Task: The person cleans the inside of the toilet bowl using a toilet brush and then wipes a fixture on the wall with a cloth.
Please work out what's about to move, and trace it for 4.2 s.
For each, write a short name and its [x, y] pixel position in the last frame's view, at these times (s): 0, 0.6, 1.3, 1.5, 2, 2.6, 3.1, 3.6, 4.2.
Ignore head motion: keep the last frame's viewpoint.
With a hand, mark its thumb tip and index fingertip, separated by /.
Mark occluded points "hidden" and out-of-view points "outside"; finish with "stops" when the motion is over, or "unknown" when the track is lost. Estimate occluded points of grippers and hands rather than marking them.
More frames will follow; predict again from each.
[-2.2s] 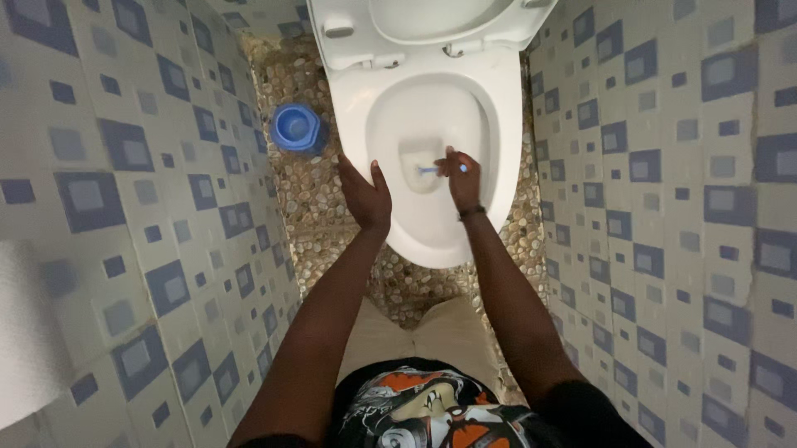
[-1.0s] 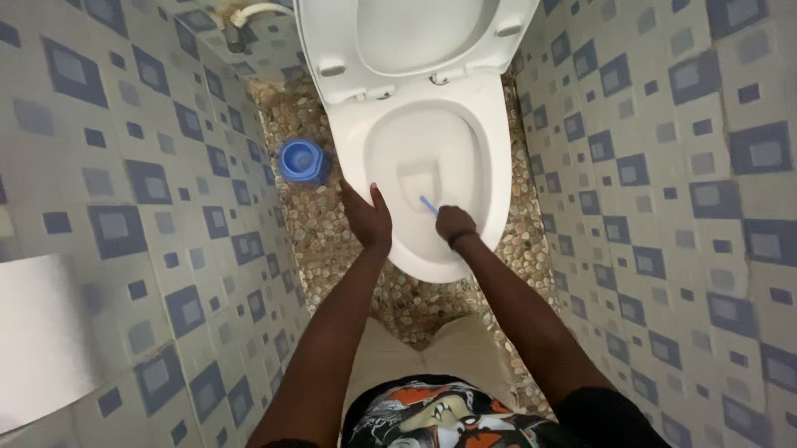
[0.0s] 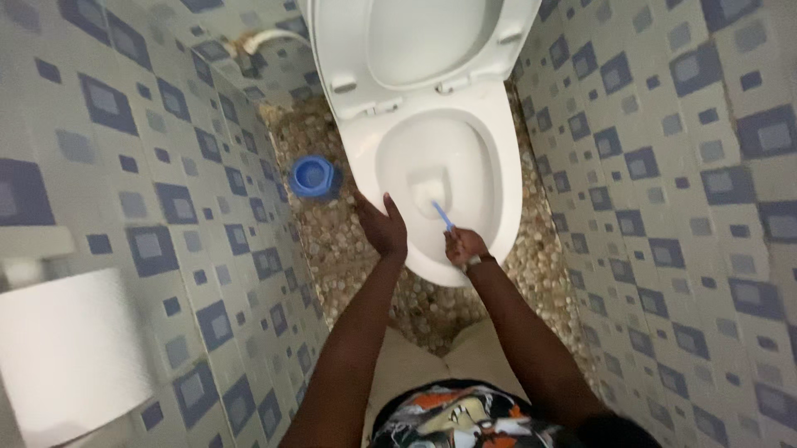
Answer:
blue toilet brush: [443, 217] [438, 216] [457, 231] [462, 236] [482, 277] [470, 249] [470, 279] [461, 261] [431, 261]
left hand: [386, 194]/[352, 191] [388, 194]/[355, 191] [387, 200]/[355, 195] [394, 202]/[355, 193] [427, 254]/[384, 232] [427, 276]/[406, 248] [431, 303]/[413, 271] [456, 293]/[452, 303] [447, 293]/[444, 303]
right hand: [450, 243]/[453, 241] [444, 235]/[449, 233] [463, 240]/[469, 239] [468, 243]/[474, 239] [485, 282]/[490, 277] [483, 272]/[486, 261] [493, 311]/[494, 297] [498, 300]/[496, 305] [460, 313]/[458, 321]

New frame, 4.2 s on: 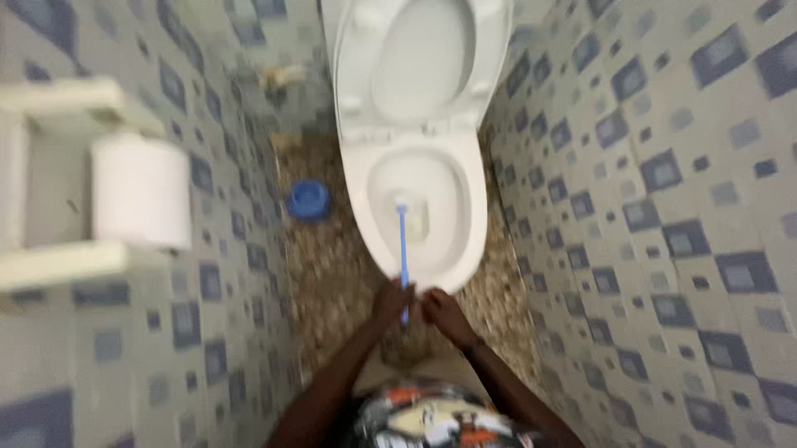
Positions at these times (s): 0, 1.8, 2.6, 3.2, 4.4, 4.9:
blue toilet brush: [403, 255] [395, 230] [394, 245] [395, 244] [413, 220] [407, 228]
left hand: [415, 285]/[411, 296] [401, 272]/[397, 275] [399, 280]/[396, 284] [400, 281]/[393, 283] [415, 238]/[408, 245] [409, 247]/[402, 259]
right hand: [424, 297]/[422, 306] outside outside outside unknown

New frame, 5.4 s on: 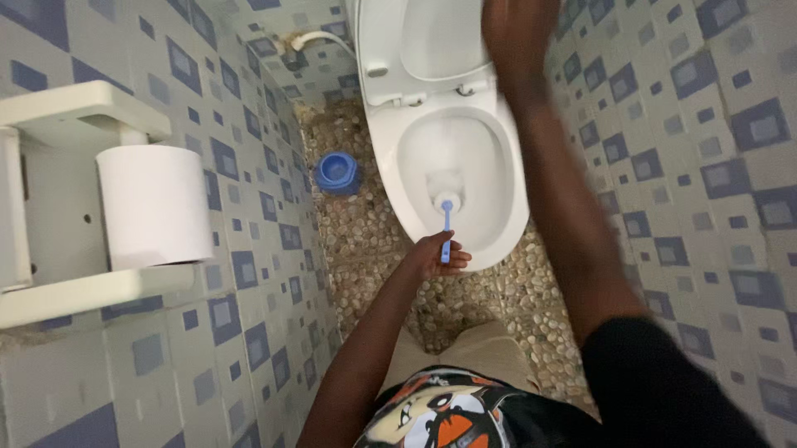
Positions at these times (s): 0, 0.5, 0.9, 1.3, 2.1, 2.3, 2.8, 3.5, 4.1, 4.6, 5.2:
blue toilet brush: [447, 225] [457, 223] [469, 209] [471, 214] [478, 224] [478, 228] [474, 218] [462, 207] [478, 215] [479, 233] [463, 220]
left hand: [448, 233]/[457, 248] [467, 244]/[476, 255] [441, 249]/[421, 223] [442, 263]/[416, 220] [427, 252]/[414, 217] [436, 262]/[414, 218] [438, 263]/[413, 220] [440, 261]/[415, 221] [439, 262]/[415, 222] [439, 261]/[414, 221] [466, 251]/[462, 254]

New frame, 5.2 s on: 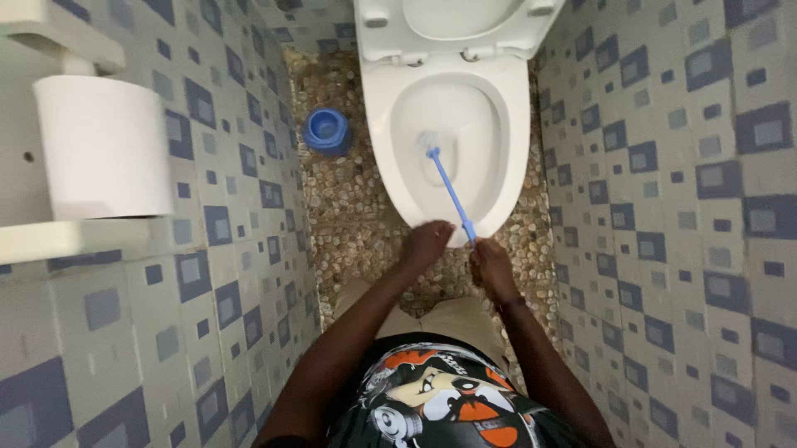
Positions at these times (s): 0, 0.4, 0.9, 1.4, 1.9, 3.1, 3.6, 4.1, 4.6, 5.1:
blue toilet brush: [452, 195] [398, 187] [324, 149] [321, 141] [324, 125] [266, 196] hidden hidden hidden hidden
beige cloth: hidden hidden hidden hidden hidden [774, 440] [675, 166] [731, 105] [486, 129] [490, 0]
left hand: [451, 227]/[446, 229] [421, 222]/[425, 221] [337, 171]/[332, 176] [328, 137]/[336, 141] [318, 114]/[319, 115] [242, 206]/[223, 202] [222, 242]/[192, 240] [399, 197]/[397, 170] [462, 107]/[471, 120] outside/[481, 6]
right hand: [478, 237]/[470, 252] [446, 240]/[430, 256] [467, 256]/[454, 267] [468, 268]/[459, 274] [482, 279]/[474, 284] [622, 312]/[598, 305] [687, 197]/[713, 187] outside [741, 11]/[691, 26] outside

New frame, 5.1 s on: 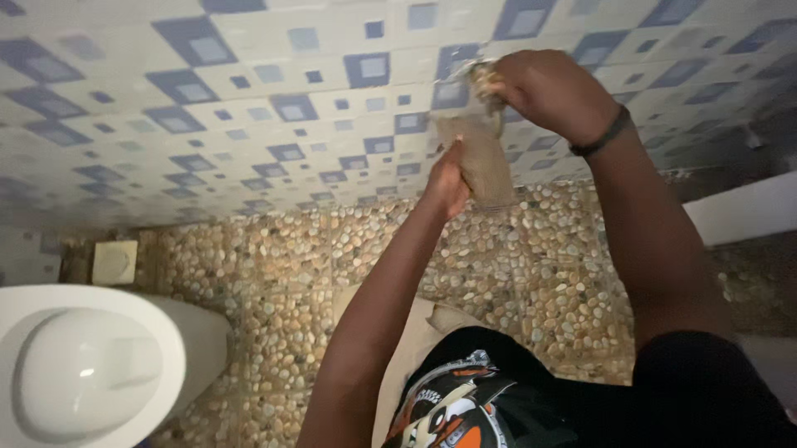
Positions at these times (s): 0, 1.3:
beige cloth: [479, 159] [461, 181]
brass tap handle: [496, 80] [452, 67]
left hand: [458, 140]/[477, 143] [447, 154]/[448, 161]
right hand: [492, 89]/[501, 87] [455, 82]/[438, 66]

